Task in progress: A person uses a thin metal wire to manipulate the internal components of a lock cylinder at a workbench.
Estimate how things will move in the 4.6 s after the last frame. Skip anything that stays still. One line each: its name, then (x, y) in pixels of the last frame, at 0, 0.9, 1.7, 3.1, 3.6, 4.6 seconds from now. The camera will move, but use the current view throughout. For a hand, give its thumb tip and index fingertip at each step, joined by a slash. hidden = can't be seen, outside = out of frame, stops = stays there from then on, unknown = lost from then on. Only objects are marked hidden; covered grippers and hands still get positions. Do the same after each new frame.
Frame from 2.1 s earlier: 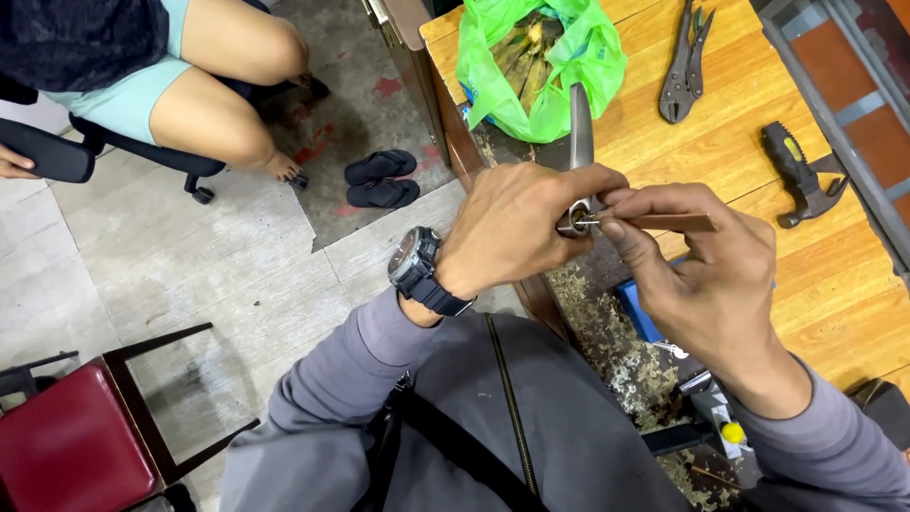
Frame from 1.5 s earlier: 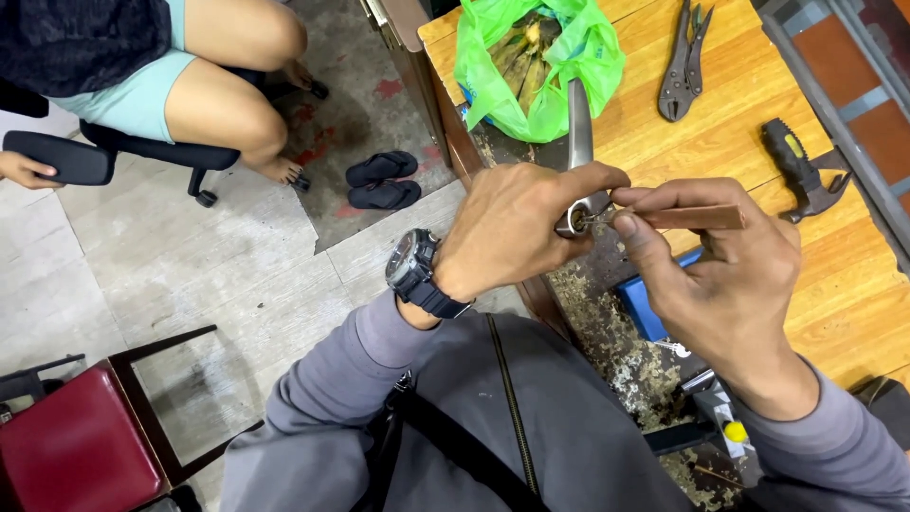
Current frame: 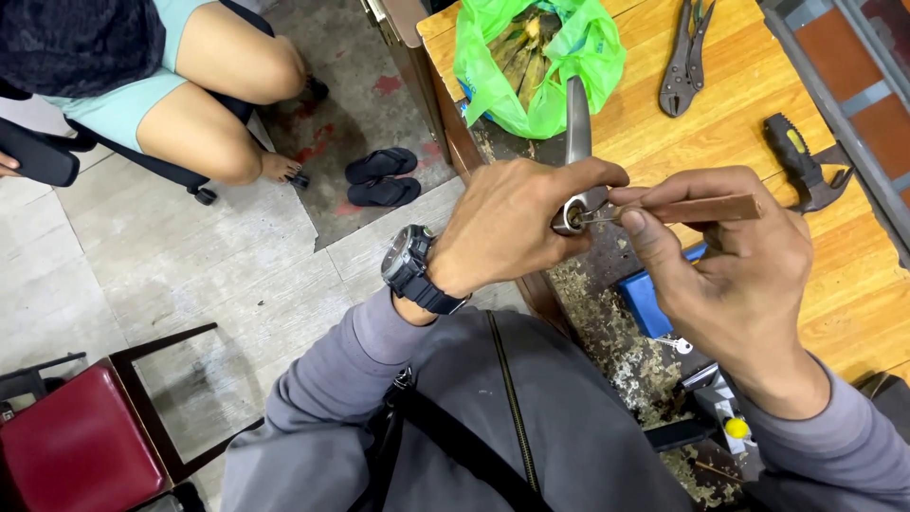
lock pick with flat brown handle: (680, 212) (666, 216) (664, 222) (667, 225) (783, 234) (671, 225)
left hand: (585, 234)/(614, 177) (583, 228)/(612, 175) (587, 232)/(611, 181) (585, 230)/(622, 185) (585, 230)/(634, 195) (585, 234)/(621, 181)
right hand: (621, 208)/(650, 198) (610, 216)/(642, 194) (627, 211)/(628, 206) (615, 227)/(631, 209) (704, 221)/(747, 206) (613, 220)/(648, 205)

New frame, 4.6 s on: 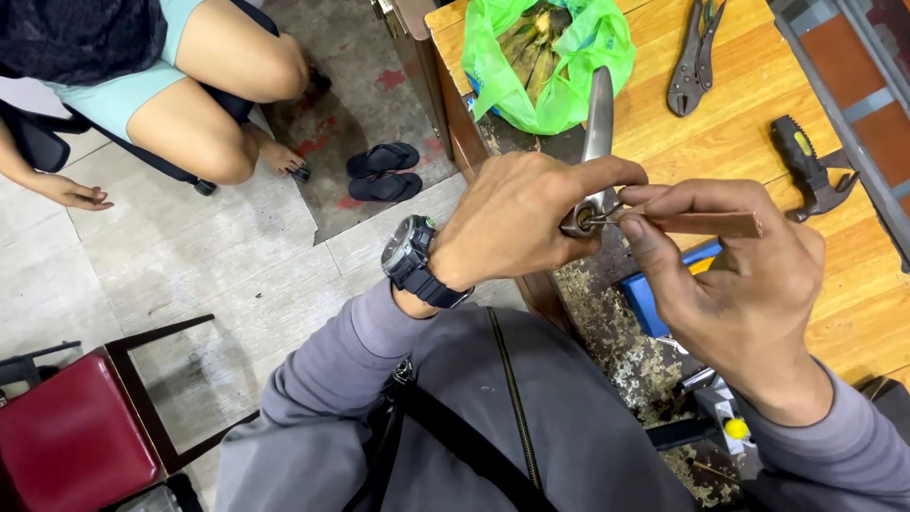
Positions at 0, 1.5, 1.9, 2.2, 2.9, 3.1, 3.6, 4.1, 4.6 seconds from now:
lock pick with flat brown handle: (682, 223) (679, 228) (672, 230) (669, 234) (670, 224) (670, 230) (666, 233) (664, 239) (671, 215)
right hand: (624, 217)/(661, 202) (620, 217)/(656, 202) (627, 221)/(641, 213) (626, 228)/(634, 219) (619, 215)/(645, 201) (616, 221)/(644, 204) (633, 221)/(634, 215) (631, 217)/(623, 223) (619, 209)/(643, 200)

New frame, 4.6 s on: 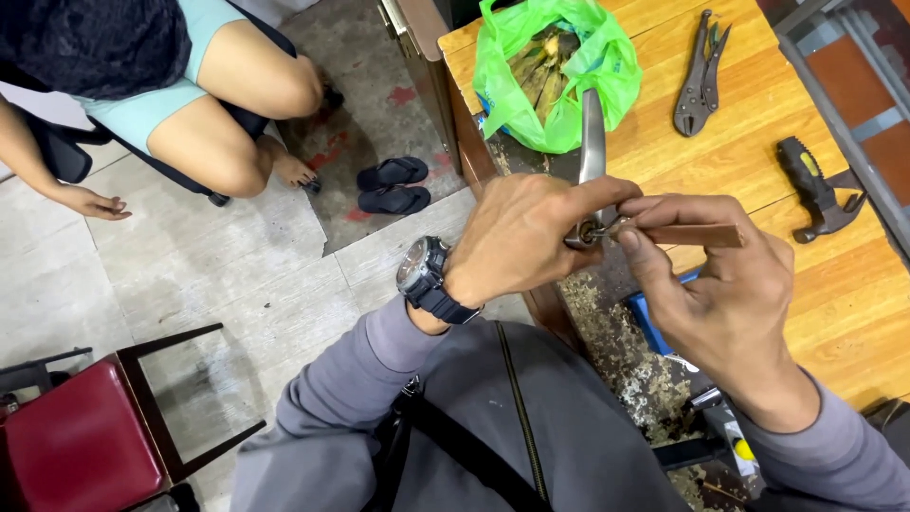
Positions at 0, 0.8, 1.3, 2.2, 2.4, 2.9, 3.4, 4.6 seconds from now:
silver lever door handle with lock cylinder: (593, 161) (586, 161) (585, 167) (585, 162) (584, 163) (585, 163) (540, 152) (589, 191)
lock pick with flat brown handle: (674, 235) (666, 247) (666, 238) (665, 245) (660, 250) (659, 238) (777, 261) (635, 307)
thin bent metal tension wire: (610, 225) (603, 227) (598, 230) (601, 226) (600, 227) (598, 227) (576, 207) (596, 246)
left hand: (597, 245)/(624, 193) (593, 246)/(618, 190) (594, 248)/(618, 196) (597, 246)/(617, 193) (598, 251)/(615, 190) (593, 246)/(616, 194) (573, 211)/(593, 175) (573, 280)/(633, 199)
right hand: (623, 228)/(647, 219) (634, 234)/(634, 231) (615, 242)/(629, 221) (614, 236)/(640, 228) (622, 231)/(630, 232) (621, 236)/(631, 221) (717, 248)/(740, 236) (597, 243)/(569, 254)

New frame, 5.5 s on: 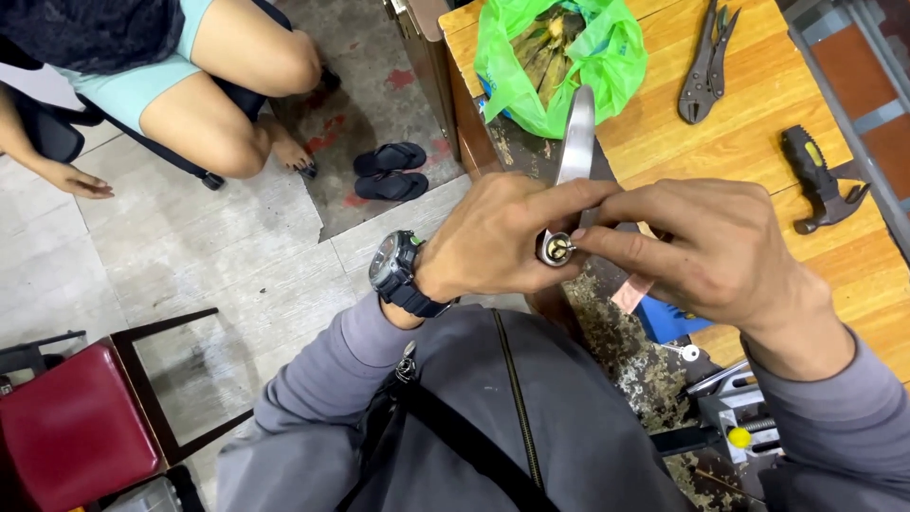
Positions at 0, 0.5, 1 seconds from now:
thin bent metal tension wire: (573, 246) (573, 242) (590, 216)
left hand: (577, 249)/(614, 192) (576, 251)/(619, 197) (591, 235)/(618, 193)
right hand: (605, 259)/(579, 228) (607, 262)/(579, 225) (668, 240)/(624, 234)

